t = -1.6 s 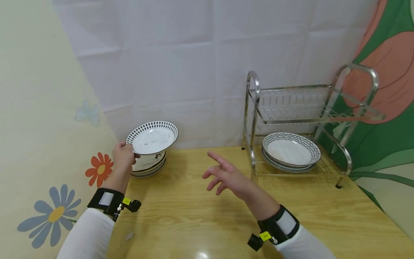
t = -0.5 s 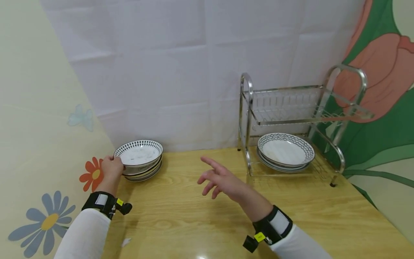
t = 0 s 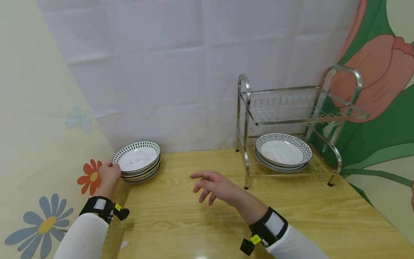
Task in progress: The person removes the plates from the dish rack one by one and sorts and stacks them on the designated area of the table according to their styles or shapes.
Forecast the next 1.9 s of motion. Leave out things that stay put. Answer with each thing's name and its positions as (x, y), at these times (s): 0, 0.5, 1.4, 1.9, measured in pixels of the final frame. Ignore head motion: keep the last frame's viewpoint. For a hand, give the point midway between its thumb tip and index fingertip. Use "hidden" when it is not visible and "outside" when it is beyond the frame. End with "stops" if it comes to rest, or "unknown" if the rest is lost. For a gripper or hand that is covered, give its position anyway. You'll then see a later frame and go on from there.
left hand: (121, 165) (122, 165) (119, 155) unknown
right hand: (201, 180) (201, 182) (208, 170) unknown

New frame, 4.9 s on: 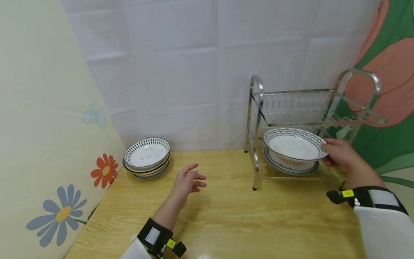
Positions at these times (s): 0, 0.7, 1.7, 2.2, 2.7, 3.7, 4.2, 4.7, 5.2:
white plate with black wavy rim: (296, 145) (305, 155) (221, 161) (217, 162) (214, 161) (203, 147) (200, 155) stops
left hand: (206, 168) (207, 168) (202, 162) (199, 160) (198, 162) (191, 150) (189, 157) (188, 159) (190, 166)
right hand: (329, 142) (335, 148) (252, 147) (247, 149) (247, 149) (225, 170) (218, 180) stops

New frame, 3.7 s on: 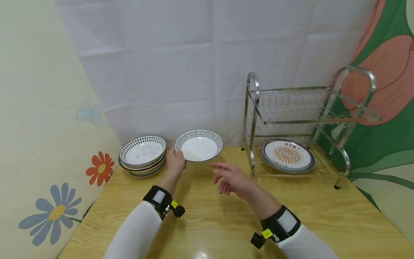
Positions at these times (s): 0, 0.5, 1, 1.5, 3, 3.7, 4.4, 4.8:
white plate with black wavy rim: (199, 145) (197, 153) (197, 155) (196, 155) (192, 154) stops
left hand: (187, 148) (185, 156) (185, 157) (186, 164) (206, 163) (221, 180) (223, 180) (224, 180)
right hand: (221, 168) (213, 178) (212, 179) (213, 179) (254, 151) (312, 139) (318, 152) (320, 153)

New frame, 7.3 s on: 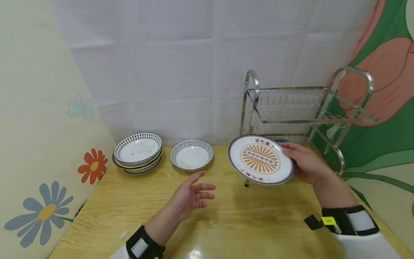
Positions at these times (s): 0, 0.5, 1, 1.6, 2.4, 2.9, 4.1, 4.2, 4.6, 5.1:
plate with orange sunburst pattern: (261, 159) (222, 171) (211, 171) (209, 168) (197, 138) (194, 148) (191, 156) stops
left hand: (212, 173) (205, 168) (198, 169) (196, 167) (185, 139) (184, 146) (181, 155) (181, 155) (181, 160) (181, 163)
right hand: (287, 147) (250, 155) (239, 156) (240, 155) (224, 166) (219, 173) (212, 184) stops

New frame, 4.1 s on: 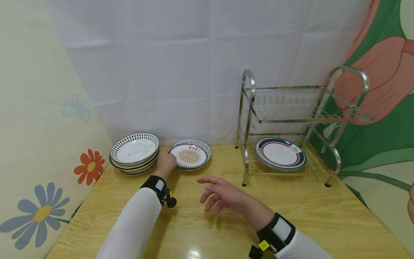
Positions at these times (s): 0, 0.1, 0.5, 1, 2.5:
left hand: (179, 155) (178, 155) (179, 160) (178, 164) (189, 155)
right hand: (209, 184) (208, 185) (209, 185) (210, 185) (256, 142)

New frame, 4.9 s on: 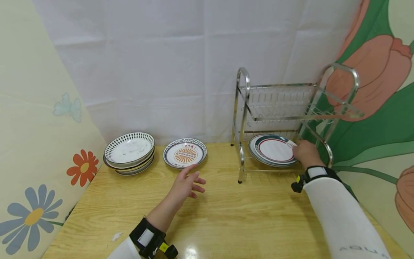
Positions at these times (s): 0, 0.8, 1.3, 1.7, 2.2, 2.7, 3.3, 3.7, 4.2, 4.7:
plate with teal rim and red ring: (276, 150) (278, 144) (279, 140) (261, 148) (232, 162) (204, 162) (205, 164) (206, 162) (192, 142) (187, 140)
left hand: (206, 168) (203, 168) (201, 166) (201, 165) (200, 159) (192, 159) (192, 160) (194, 159) (182, 143) (177, 140)

